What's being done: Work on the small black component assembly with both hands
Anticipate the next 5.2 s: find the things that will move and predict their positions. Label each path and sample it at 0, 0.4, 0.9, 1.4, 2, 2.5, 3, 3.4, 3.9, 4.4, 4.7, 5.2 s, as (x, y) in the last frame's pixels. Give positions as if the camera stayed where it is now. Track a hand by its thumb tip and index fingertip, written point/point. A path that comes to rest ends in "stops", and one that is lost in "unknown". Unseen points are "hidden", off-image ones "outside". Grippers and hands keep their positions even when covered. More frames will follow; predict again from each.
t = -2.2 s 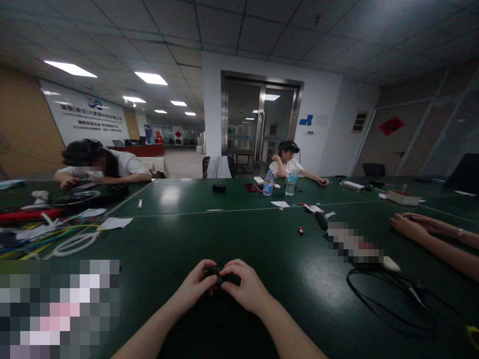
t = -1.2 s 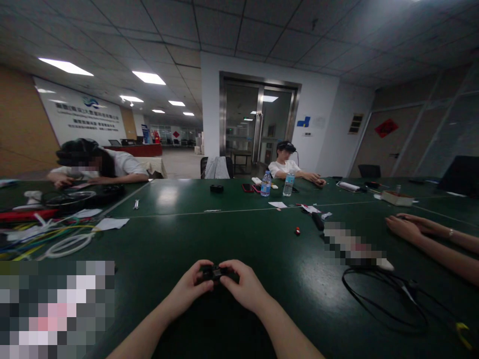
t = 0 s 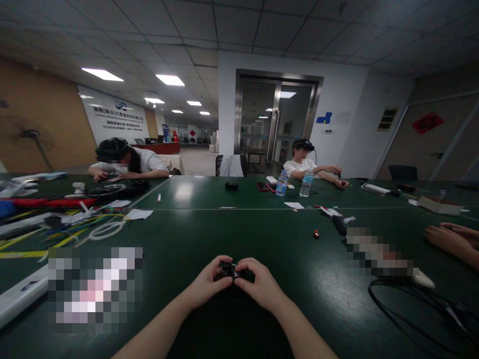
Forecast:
small black component assembly: (228, 270) (229, 265) (229, 264) (228, 266) (228, 268) (227, 268) (232, 268) (234, 293) stops
tiny dark insert piece: hidden (244, 258) (267, 243) (239, 262) hidden hidden hidden hidden hidden hidden hidden hidden
left hand: (233, 280)/(233, 262) (230, 274)/(229, 259) (228, 275)/(228, 257) (229, 277)/(230, 258) (231, 277)/(231, 260) (231, 276)/(232, 262) (234, 274)/(233, 266) (228, 305)/(230, 285) (229, 302)/(232, 283) stops
right hand: (237, 281)/(235, 273) (245, 262)/(243, 254) (272, 243)/(265, 237) (239, 269)/(236, 260) (236, 276)/(232, 268) (236, 279)/(230, 271) (241, 278)/(238, 259) (246, 307)/(242, 283) stops

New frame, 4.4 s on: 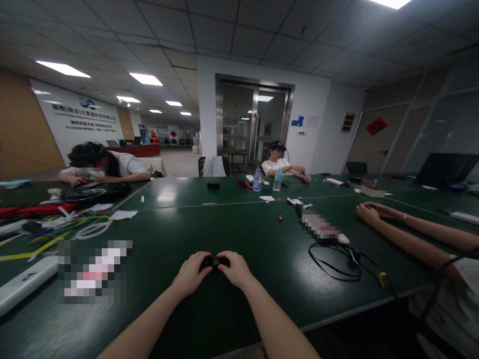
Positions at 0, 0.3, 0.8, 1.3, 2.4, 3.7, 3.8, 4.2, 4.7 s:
small black component assembly: (212, 261) (212, 262) (213, 263) (212, 244) stops
tiny dark insert piece: hidden hidden hidden hidden hidden (217, 244) (220, 238) (231, 229) (216, 240)
left hand: (209, 267)/(211, 256) (209, 267)/(211, 255) (209, 267)/(212, 256) (214, 249)/(214, 241) (213, 251)/(213, 242) (213, 250)/(214, 240) stops
right hand: (221, 266)/(217, 256) (221, 266)/(217, 257) (220, 268)/(217, 256) (219, 252)/(217, 240) (216, 249)/(216, 240) (216, 249)/(216, 244) (219, 242)/(220, 237) (233, 230)/(233, 226) (217, 247)/(215, 240)

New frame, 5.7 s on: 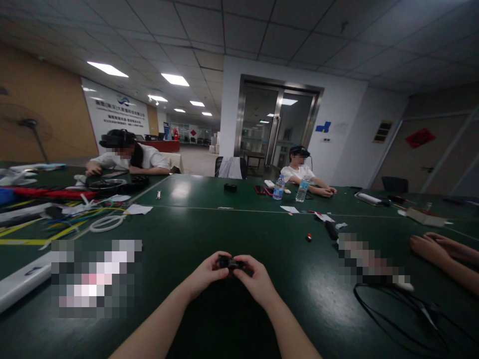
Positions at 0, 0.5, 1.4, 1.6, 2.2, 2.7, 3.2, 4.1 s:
tiny dark insert piece: hidden hidden hidden hidden hidden hidden (236, 265) (261, 247)
right hand: (235, 272)/(232, 261) (236, 272)/(231, 264) (236, 273)/(231, 260) (235, 274)/(228, 264) (234, 276)/(232, 256) (233, 275)/(232, 267) (236, 271)/(235, 263) (263, 248)/(262, 242)

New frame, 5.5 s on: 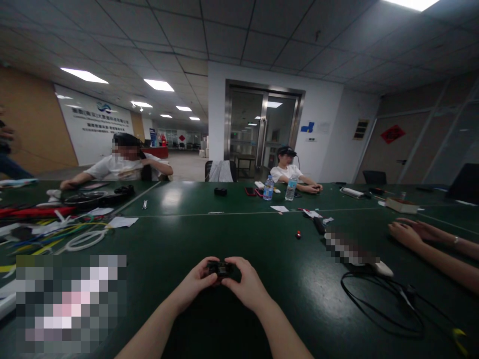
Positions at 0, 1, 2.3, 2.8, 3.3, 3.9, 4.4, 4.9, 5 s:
left hand: (219, 274)/(220, 261) (220, 276)/(222, 266) (217, 276)/(220, 263) (208, 253)/(226, 253) (211, 254)/(227, 255) (222, 278)/(223, 260) (222, 279)/(225, 265) stops
right hand: (225, 281)/(224, 261) (222, 277)/(220, 270) (225, 275)/(224, 262) (228, 271)/(227, 258) (228, 271)/(227, 256) (230, 272)/(228, 261) (225, 276)/(222, 264) stops

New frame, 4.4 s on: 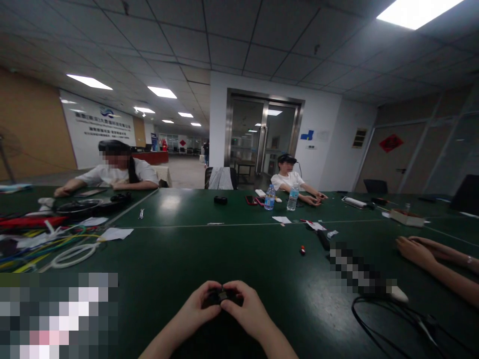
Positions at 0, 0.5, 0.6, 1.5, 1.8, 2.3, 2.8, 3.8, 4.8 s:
tiny dark insert piece: hidden hidden hidden hidden hidden hidden hidden (259, 266) (223, 292)
left hand: (221, 307)/(225, 290) (219, 305)/(224, 290) (219, 305)/(223, 289) (220, 306)/(221, 294) (221, 306)/(223, 290) (221, 305)/(222, 288) (221, 305)/(222, 287) (218, 307)/(219, 282) (222, 310)/(223, 287)
right hand: (224, 303)/(222, 288) (226, 302)/(223, 291) (226, 302)/(223, 292) (225, 306)/(222, 297) (225, 304)/(221, 296) (225, 303)/(223, 294) (226, 303)/(223, 295) (261, 269)/(260, 262) (225, 308)/(221, 296)

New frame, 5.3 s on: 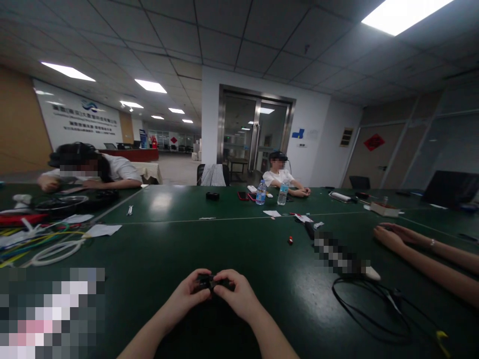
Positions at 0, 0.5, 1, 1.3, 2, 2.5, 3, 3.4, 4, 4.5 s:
left hand: (211, 290)/(212, 274) (213, 291)/(213, 275) (210, 287)/(211, 274) (209, 275)/(211, 279) (211, 277)/(211, 279) (209, 286)/(210, 271) (210, 289)/(212, 274) (211, 291)/(213, 275) stops

